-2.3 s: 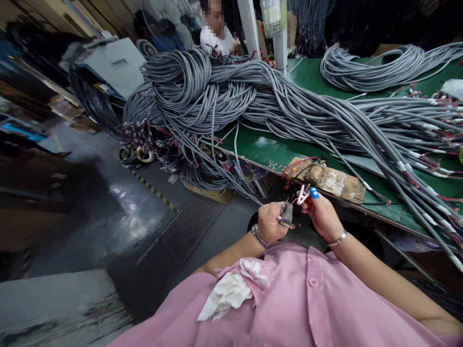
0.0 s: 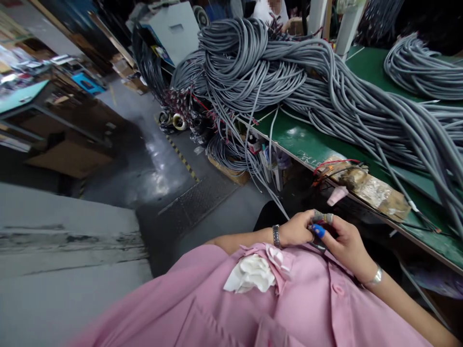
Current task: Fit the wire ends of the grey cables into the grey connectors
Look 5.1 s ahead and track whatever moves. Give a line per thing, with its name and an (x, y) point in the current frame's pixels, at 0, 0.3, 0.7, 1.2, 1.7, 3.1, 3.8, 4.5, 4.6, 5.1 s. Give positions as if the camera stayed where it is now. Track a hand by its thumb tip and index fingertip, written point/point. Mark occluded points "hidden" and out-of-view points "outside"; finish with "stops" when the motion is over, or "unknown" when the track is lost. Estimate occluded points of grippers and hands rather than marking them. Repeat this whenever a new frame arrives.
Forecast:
flat grey connector: (313, 228) (314, 227) (324, 231) (320, 225) (312, 222) (316, 225) (310, 219) (312, 220) stops
left hand: (320, 242)/(324, 226) (326, 229)/(320, 223) (337, 236)/(326, 235) (330, 223)/(325, 234) (321, 217)/(319, 226) (326, 222)/(321, 231) (319, 215)/(316, 220) (318, 216)/(315, 223) (320, 218)/(316, 226) (323, 220)/(317, 230)
right hand: (319, 232)/(315, 224) (329, 221)/(326, 221) (334, 226)/(334, 224) (332, 220)/(333, 224) (331, 220)/(327, 219) (327, 218)/(324, 218) (327, 220)/(327, 224) (330, 219)/(328, 222) (329, 218)/(328, 221) (338, 217)/(335, 220)

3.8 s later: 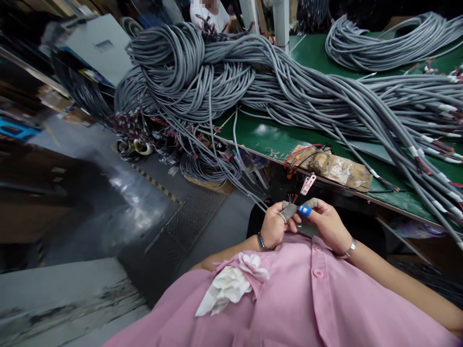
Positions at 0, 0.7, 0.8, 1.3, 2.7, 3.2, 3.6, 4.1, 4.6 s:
flat grey connector: (289, 212) (290, 213) (291, 213) (292, 216) (288, 214) (290, 213) (295, 221) (297, 225) (293, 219)
left hand: (295, 207)/(295, 212) (294, 208)/(294, 215) (297, 209)/(296, 217) (299, 211)/(297, 221) (295, 209)/(292, 219) (296, 209)/(294, 220) (304, 218)/(297, 229) (306, 222)/(298, 232) (300, 215)/(295, 224)
right hand: (302, 209)/(305, 212) (305, 207)/(305, 210) (304, 207)/(305, 210) (312, 203)/(311, 207) (311, 205)/(310, 208) (306, 213)/(309, 216) (307, 209)/(304, 207) (300, 208)/(302, 211) (306, 213)/(306, 213)

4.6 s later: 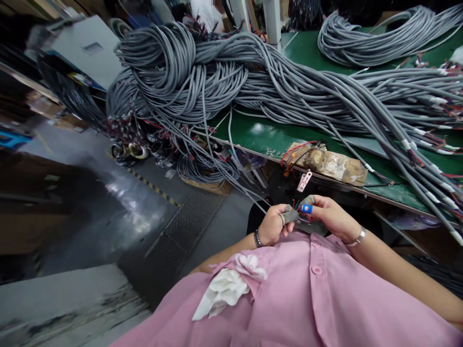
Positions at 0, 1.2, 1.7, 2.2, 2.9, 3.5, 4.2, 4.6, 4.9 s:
flat grey connector: (291, 216) (290, 201) (290, 203) (292, 206) (290, 203) (292, 201) (292, 207) (292, 202) (292, 203)
grey cable with coloured wire ends: (254, 200) (248, 191) (250, 192) stops
left hand: (297, 212)/(293, 221) (295, 201)/(295, 204) (297, 204)/(295, 206) (299, 202)/(295, 209) (298, 199)/(296, 206) (299, 199)/(298, 205) (300, 201)/(297, 210) (298, 197)/(296, 204) (297, 198)/(297, 205)
right hand: (303, 209)/(304, 209) (312, 173)/(302, 181) (317, 172)/(303, 183) (312, 176)/(304, 184) (311, 174)/(301, 180) stops

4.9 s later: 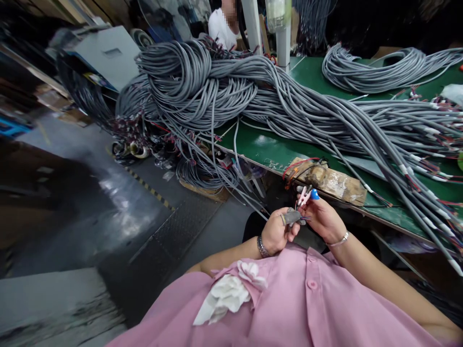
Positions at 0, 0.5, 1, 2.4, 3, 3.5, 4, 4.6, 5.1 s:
left hand: (298, 213)/(296, 220) (300, 220)/(298, 229) (296, 212)/(295, 219) (297, 213)/(295, 221) (296, 213)/(296, 221) (297, 212)/(297, 222) (298, 213)/(297, 222) (293, 215)/(292, 224) (293, 209)/(293, 217)
right hand: (312, 192)/(304, 193) (314, 192)/(305, 195) (314, 190)/(304, 196) (316, 188)/(304, 194) (314, 192)/(303, 195) (313, 192)/(307, 200) (317, 189)/(303, 195) (321, 189)/(303, 195) (313, 190)/(305, 196)

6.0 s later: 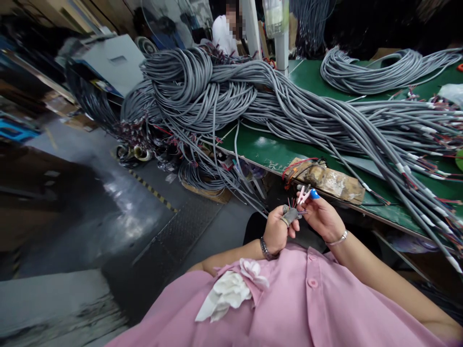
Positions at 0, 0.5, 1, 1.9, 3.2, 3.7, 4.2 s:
flat grey connector: (290, 216) (288, 227) (294, 232) (283, 225) (284, 228) (280, 224) (290, 219)
left hand: (295, 209)/(295, 217) (294, 221)/(291, 230) (303, 231)/(299, 240) (289, 222)/(294, 231) (290, 222)/(292, 231) (285, 219)/(288, 228) (299, 216)/(301, 225)
right hand: (312, 191)/(305, 193) (305, 211)/(301, 217) (299, 220)/(299, 222) (295, 217)/(296, 220) (287, 217)/(289, 220) (295, 212)/(295, 217) (312, 191)/(302, 199)

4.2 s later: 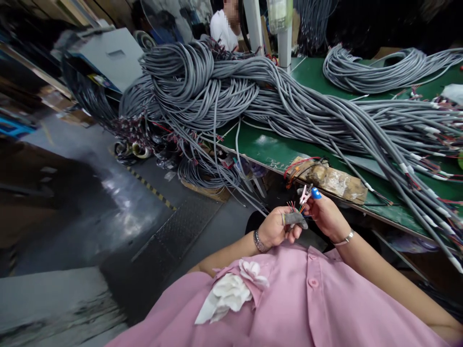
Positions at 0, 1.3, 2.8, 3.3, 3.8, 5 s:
right hand: (315, 190)/(304, 199) (315, 191)/(305, 198) (298, 215)/(297, 214) (297, 213)/(298, 215) (316, 194)/(305, 201) (315, 190)/(306, 196)

